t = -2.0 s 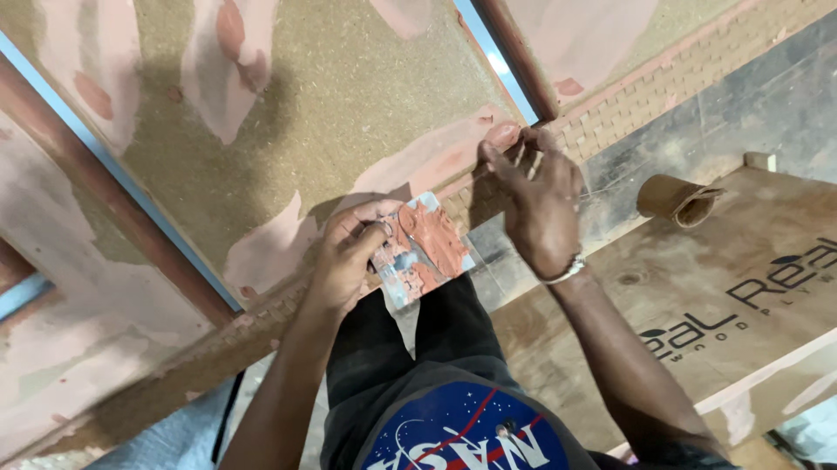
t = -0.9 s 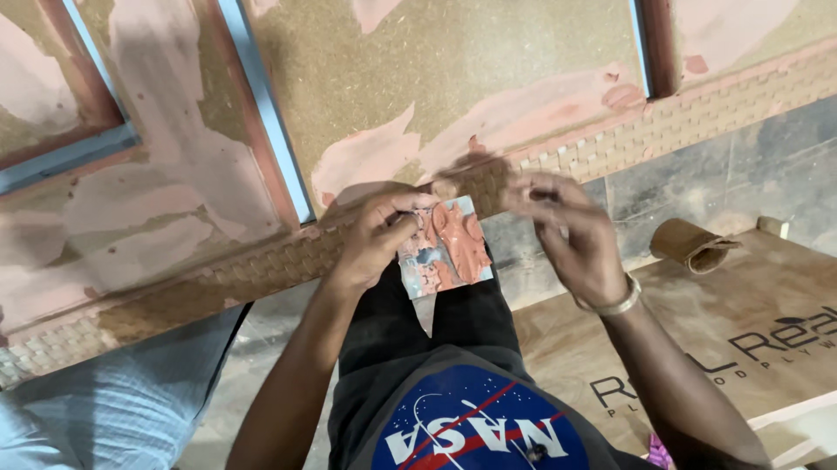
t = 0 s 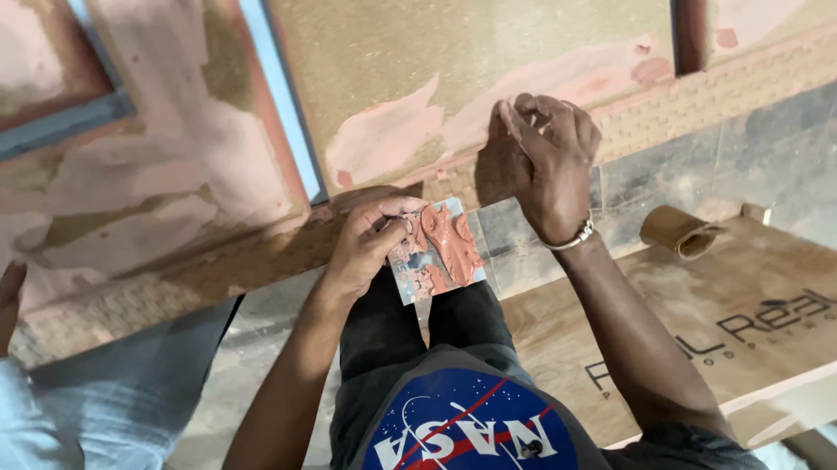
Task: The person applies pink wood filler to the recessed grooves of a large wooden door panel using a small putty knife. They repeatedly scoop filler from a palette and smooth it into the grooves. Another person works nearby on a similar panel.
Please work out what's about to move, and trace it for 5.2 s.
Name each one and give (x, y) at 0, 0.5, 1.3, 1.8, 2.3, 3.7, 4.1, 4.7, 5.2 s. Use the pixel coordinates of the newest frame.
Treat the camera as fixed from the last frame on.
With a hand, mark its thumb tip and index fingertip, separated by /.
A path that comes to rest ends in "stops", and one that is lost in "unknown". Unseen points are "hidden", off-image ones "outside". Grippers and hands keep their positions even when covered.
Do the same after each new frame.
small square metal scraper plate with pink filler: (435, 249) (357, 289) (384, 205) (349, 179) (298, 156) (326, 206) (365, 259) (362, 290) (369, 248)
left hand: (407, 227)/(422, 209) (323, 278)/(335, 259) (348, 181)/(359, 158) (309, 148)/(322, 125) (252, 134)/(255, 107) (286, 204)/(285, 180) (329, 253)/(337, 230) (327, 279)/(336, 261) (335, 236)/(343, 211)
right hand: (523, 153)/(506, 116) (383, 199)/(346, 176) (458, 218)/(413, 211) (416, 117)/(337, 80) (351, 96)/(282, 105) (207, 65)/(142, 69) (270, 73)/(212, 94) (347, 230)/(292, 224) (408, 199)/(348, 224)

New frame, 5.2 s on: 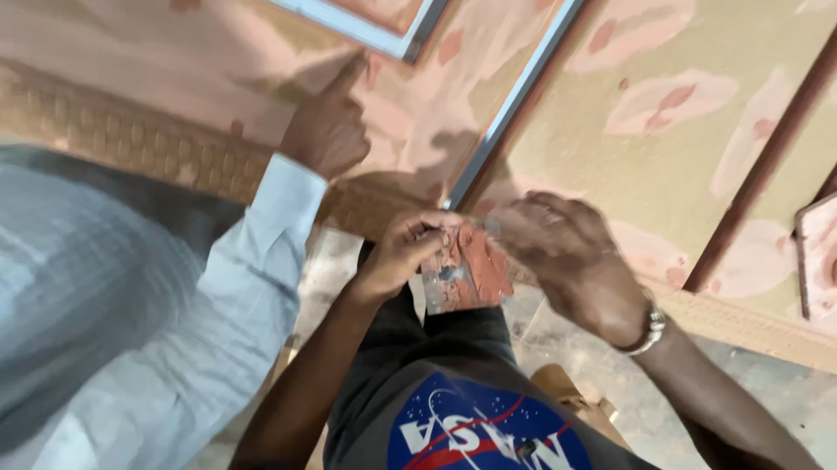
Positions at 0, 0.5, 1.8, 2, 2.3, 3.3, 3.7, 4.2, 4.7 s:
small square metal scraper plate with pink filler: (464, 265) (513, 154) outside outside outside outside outside outside outside
left hand: (444, 240)/(464, 228) (478, 125)/(497, 110) outside outside outside outside outside outside outside
right hand: (539, 254)/(498, 244) (601, 32)/outside outside outside outside unknown

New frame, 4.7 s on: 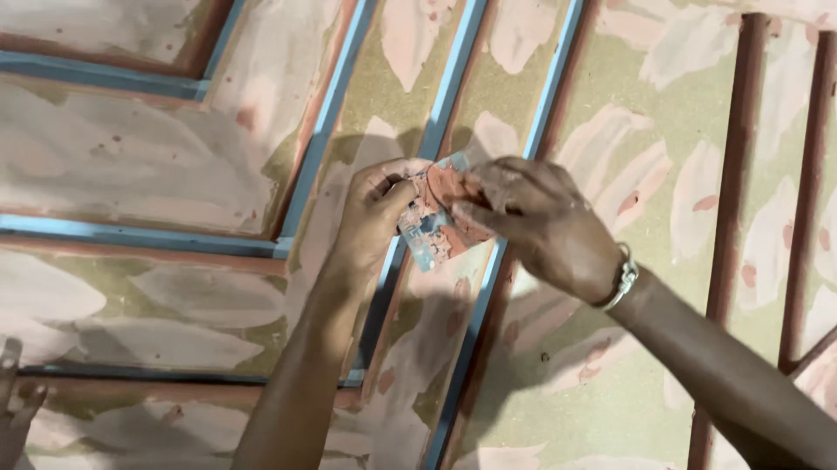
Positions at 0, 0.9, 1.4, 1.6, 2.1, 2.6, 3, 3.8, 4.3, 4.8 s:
small square metal scraper plate with pink filler: (445, 211) (364, 150) (359, 152) (356, 156) (369, 213) (276, 234) (271, 279) (323, 314) (310, 335) (269, 339)
left hand: (415, 188)/(432, 174) (327, 128)/(344, 116) (324, 130)/(342, 116) (320, 134)/(337, 119) (339, 184)/(355, 168) (231, 222)/(238, 207) (229, 268)/(238, 246) (296, 288)/(318, 271) (281, 306)/(301, 290) (226, 331)/(232, 315)

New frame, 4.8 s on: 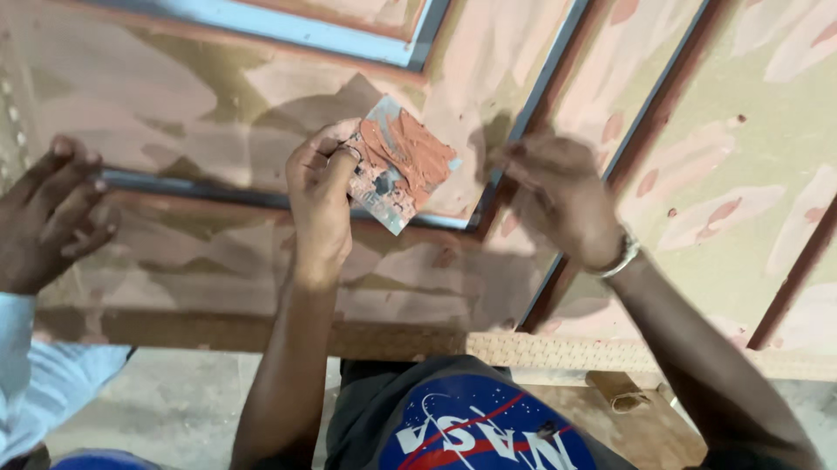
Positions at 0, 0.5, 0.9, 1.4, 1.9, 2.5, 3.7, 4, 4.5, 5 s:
small square metal scraper plate with pink filler: (398, 163) (367, 246) (410, 255) (301, 217) (263, 216) (242, 247) (44, 227) (43, 221) (45, 204) (100, 264)
left hand: (351, 150)/(357, 132) (325, 240)/(337, 218) (380, 233)/(392, 214) (257, 199)/(266, 178) (219, 202)/(228, 177) (196, 242)/(198, 221) outside/(13, 184) outside/(12, 177) (0, 184)/(21, 163) (52, 212)/(90, 190)
right hand: (525, 168)/(494, 155) (482, 227)/(465, 194) (478, 241)/(433, 229) (388, 131)/(353, 82) (385, 141)/(344, 84) (316, 231)/(269, 187) (118, 190)/(52, 148) (149, 187)/(84, 142) (119, 100)/(42, 40) (66, 265)/outside

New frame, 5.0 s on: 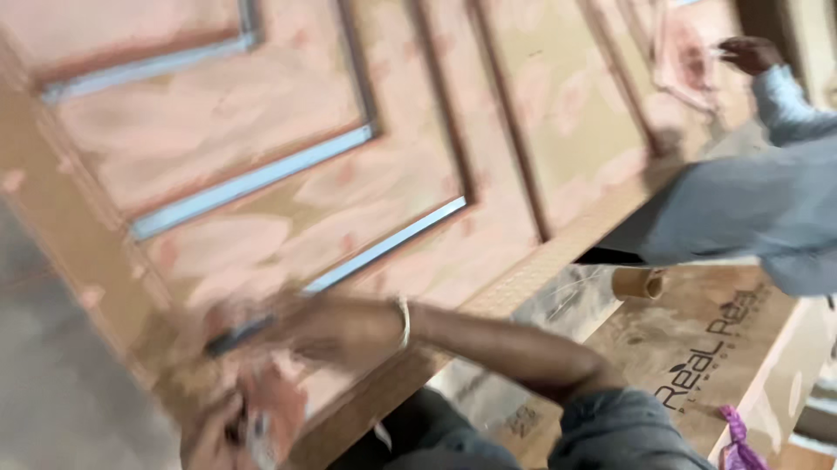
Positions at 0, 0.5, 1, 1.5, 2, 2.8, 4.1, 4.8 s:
small square metal scraper plate with pink filler: (271, 411) (412, 411) (391, 450) outside outside outside (408, 415) (415, 408)
left hand: (221, 394)/(230, 366) (355, 387)/(359, 368) (481, 355)/(483, 344) outside outside outside/(237, 467) (375, 398)/(382, 384) (389, 397)/(396, 381)
right hand: (295, 357)/(239, 354) outside outside outside (335, 451)/(309, 428) (315, 358)/(290, 346) (443, 374)/(416, 367) (477, 340)/(454, 319)

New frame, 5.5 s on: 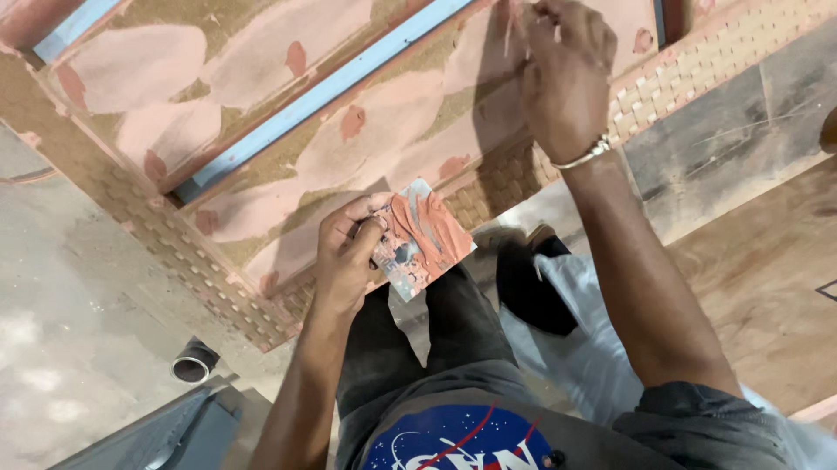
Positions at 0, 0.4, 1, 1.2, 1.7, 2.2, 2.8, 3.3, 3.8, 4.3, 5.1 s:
small square metal scraper plate with pink filler: (420, 240) (448, 211) (471, 174) (470, 175) (462, 169) (398, 156) (312, 38) (290, 12) outside (163, 56) (130, 115)
left hand: (381, 222)/(393, 202) (412, 187)/(424, 171) (440, 140)/(463, 131) (440, 139)/(462, 132) (435, 130)/(453, 121) (369, 119)/(387, 100) (264, 28)/(263, 4) (241, 17)/outside (167, 6)/outside (117, 65)/(114, 40) (85, 114)/(85, 90)
right hand: (547, 51)/(524, 19) (540, 152)/(494, 120) (638, 100)/(648, 56) (629, 92)/(639, 37) (609, 124)/(604, 60) (449, 128)/(393, 48) outside outside outside outside outside

